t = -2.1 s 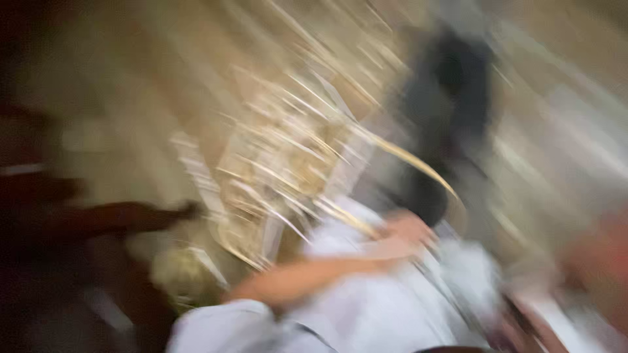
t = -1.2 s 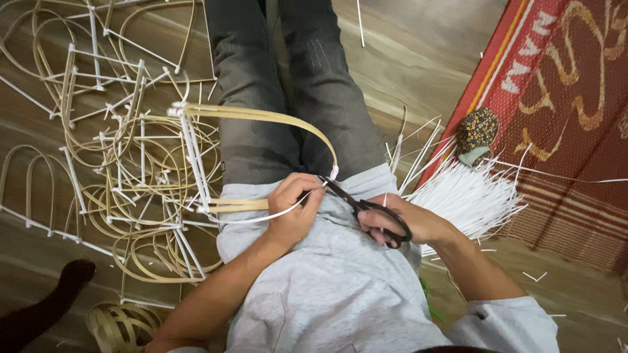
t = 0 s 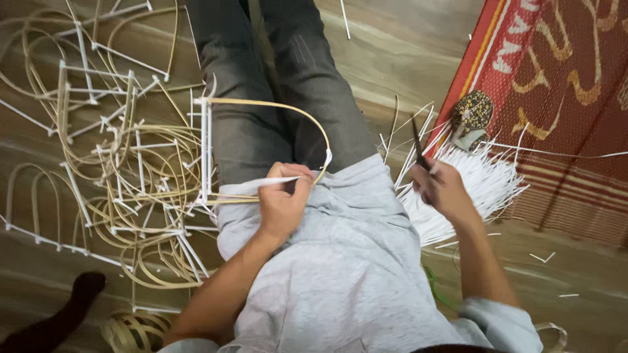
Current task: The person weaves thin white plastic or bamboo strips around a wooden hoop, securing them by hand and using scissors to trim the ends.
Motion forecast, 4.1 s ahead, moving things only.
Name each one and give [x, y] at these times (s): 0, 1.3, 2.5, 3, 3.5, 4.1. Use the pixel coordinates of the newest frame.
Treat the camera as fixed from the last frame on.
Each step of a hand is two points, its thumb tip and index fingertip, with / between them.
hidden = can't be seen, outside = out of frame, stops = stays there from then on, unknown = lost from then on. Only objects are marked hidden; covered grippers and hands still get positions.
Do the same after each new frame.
D-shaped bamboo hoop with white bindings: [267, 142] [318, 175] [207, 119] [223, 105] [263, 123] [265, 138]
black scissors: [422, 162] hidden hidden [404, 196] stops
thin white strip: [259, 183] [290, 152] [261, 123] [243, 166] [253, 159] [321, 223]
left hand: [304, 177]/[301, 178] [294, 231]/[295, 228] [160, 169]/[182, 178] [150, 160]/[175, 168] [185, 176]/[213, 186] [248, 185]/[259, 196]
right hand: [415, 174]/[419, 188] [340, 183]/[325, 175] [302, 175]/[295, 164] [260, 200]/[269, 196] [265, 209]/[267, 194] [329, 226]/[320, 243]

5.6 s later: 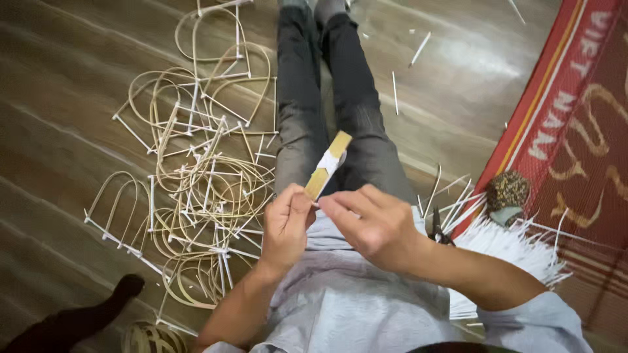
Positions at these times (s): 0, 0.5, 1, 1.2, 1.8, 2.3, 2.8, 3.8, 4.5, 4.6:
D-shaped bamboo hoop with white bindings: [327, 169] [332, 172] [339, 177] [342, 178] [342, 177] [337, 176] [340, 178] [327, 177] [329, 166] [333, 168]
thin white strip: [319, 205] [329, 205] [331, 209] [331, 208] [323, 206] [318, 205] [318, 209] [293, 204] [267, 180] [291, 293]
left hand: [302, 199]/[311, 212] [310, 203]/[314, 209] [314, 204]/[318, 214] [314, 203]/[318, 216] [305, 202]/[311, 214] [301, 201]/[308, 218] [301, 203]/[308, 219] [307, 215]/[319, 221] [323, 205]/[330, 209] [303, 184]/[310, 191]
right hand: [340, 219]/[329, 204] [340, 209]/[346, 219] [343, 210]/[349, 221] [343, 209]/[350, 221] [337, 208]/[341, 215] [332, 208]/[335, 213] [335, 208]/[335, 209] [317, 205]/[306, 188] [321, 231]/[309, 221] [321, 255]/[307, 247]

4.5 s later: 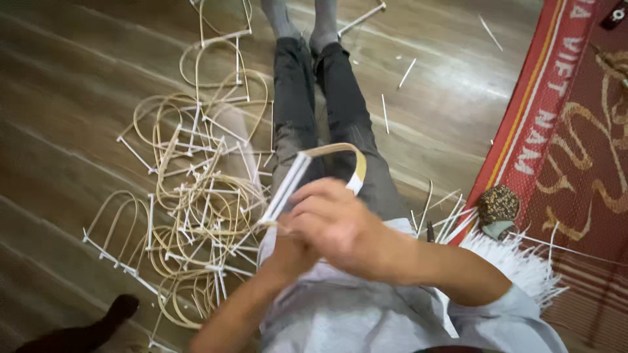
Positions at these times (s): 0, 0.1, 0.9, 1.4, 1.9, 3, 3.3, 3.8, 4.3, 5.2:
D-shaped bamboo hoop with white bindings: [319, 176] [323, 179] [321, 178] [315, 177] [369, 237] [305, 161] [272, 152] [314, 183] [295, 178] [314, 170]
thin white strip: [257, 186] [279, 295] [316, 209] [309, 216] [311, 227] [324, 223] [304, 201] [296, 215] [276, 208] [309, 230]
left hand: [313, 214]/[320, 218] [295, 194]/[301, 201] [298, 209]/[299, 216] [294, 207]/[296, 214] [324, 248]/[331, 251] [286, 202]/[296, 210] [259, 180]/[270, 199] [291, 217]/[294, 231] [305, 216]/[312, 215] [293, 205]/[297, 218]
right hand: [309, 235]/[297, 225] [308, 259]/[294, 250] [336, 222]/[330, 219] [310, 229]/[308, 209] [293, 201]/[291, 196] [326, 211]/[317, 206] [340, 232]/[329, 227] [314, 211]/[313, 207] [317, 208]/[308, 188] [321, 219]/[320, 216]

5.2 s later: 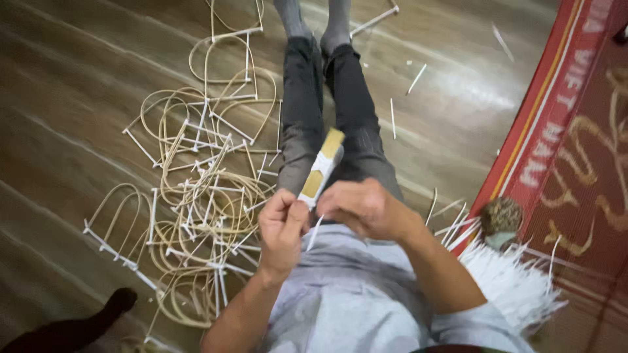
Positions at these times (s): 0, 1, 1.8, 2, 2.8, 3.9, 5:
D-shaped bamboo hoop with white bindings: [322, 172] [371, 221] [308, 181] [307, 214] [230, 265] [260, 271] [254, 279]
thin white strip: [316, 230] [306, 219] [305, 220] [290, 222] [290, 211] [307, 226] [300, 233]
left hand: [300, 205]/[303, 218] [328, 247]/[332, 257] [283, 210]/[293, 211] [272, 214]/[285, 214] [258, 208]/[269, 199] [304, 252]/[310, 246] [302, 243]/[300, 237]
right hand: [327, 220]/[327, 217] [300, 202]/[297, 196] [322, 235]/[319, 232] [308, 230]/[308, 226] [350, 198]/[339, 184] [316, 226]/[304, 219] [313, 230]/[302, 225]

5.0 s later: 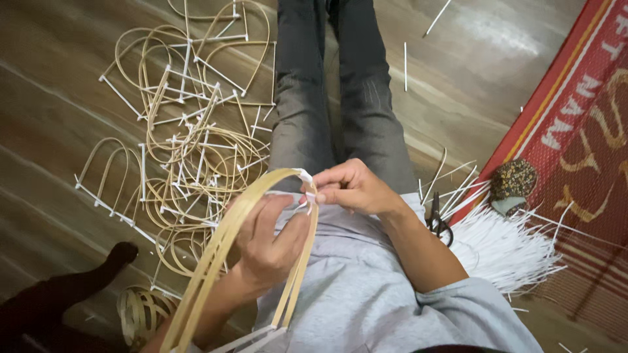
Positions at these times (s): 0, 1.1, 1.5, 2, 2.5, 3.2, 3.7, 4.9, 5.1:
D-shaped bamboo hoop with white bindings: [255, 250] [251, 250] [250, 249] [250, 248] [259, 238] [223, 149] [261, 109] [315, 162] [322, 161]
black scissors: [437, 222] [437, 222] [437, 222] [437, 222] [437, 222] [437, 222] [436, 216] [346, 191] [356, 188]
thin white strip: [304, 203] [308, 202] [309, 197] [304, 198] hidden hidden [235, 145] [302, 153] [314, 153]
left hand: [307, 216]/[304, 210] [306, 193]/[296, 179] [301, 193]/[303, 184] [251, 166]/[253, 163] [298, 200]/[306, 204] [185, 143]/[200, 138] [235, 158]/[243, 150] [275, 183]/[286, 168] [281, 185]/[293, 169]
right hand: [318, 198]/[306, 191] [317, 198]/[303, 184] [318, 202]/[301, 171] [315, 200]/[297, 174] [310, 196]/[293, 167] [413, 168]/[407, 162] [431, 227]/[442, 226] [337, 200]/[351, 181] [343, 196]/[356, 178]

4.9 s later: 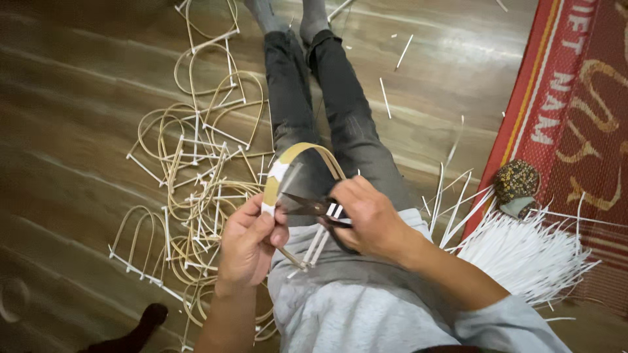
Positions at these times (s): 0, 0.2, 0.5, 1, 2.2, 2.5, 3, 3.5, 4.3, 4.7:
D-shaped bamboo hoop with white bindings: [299, 191] [304, 189] [303, 190] [252, 236] [312, 213] [311, 212] [317, 200] [303, 172] [313, 178] [312, 178]
black scissors: [320, 209] [328, 205] [321, 204] [289, 227] [425, 219] stops
thin white strip: [286, 184] [297, 183] [304, 199] hidden hidden hidden hidden hidden hidden hidden
thin white strip: hidden hidden hidden hidden hidden [451, 177] [462, 144] [379, 181] [310, 208] [319, 213]
left hand: [265, 213]/[275, 200] [271, 215]/[281, 200] [278, 217]/[285, 204] [247, 230]/[259, 203] [252, 235]/[269, 246] [258, 236]/[271, 252] [267, 221]/[279, 234] [295, 207]/[298, 214] [293, 208]/[300, 215] [295, 209]/[301, 219]
right hand: [324, 222]/[333, 203] [329, 218]/[337, 199] [328, 220]/[334, 203] [284, 255]/[287, 229] [453, 195]/[452, 193] [433, 171]/[440, 166] [477, 123]/[483, 122] [319, 216]/[311, 207] [325, 221]/[318, 209] [316, 223]/[314, 206]

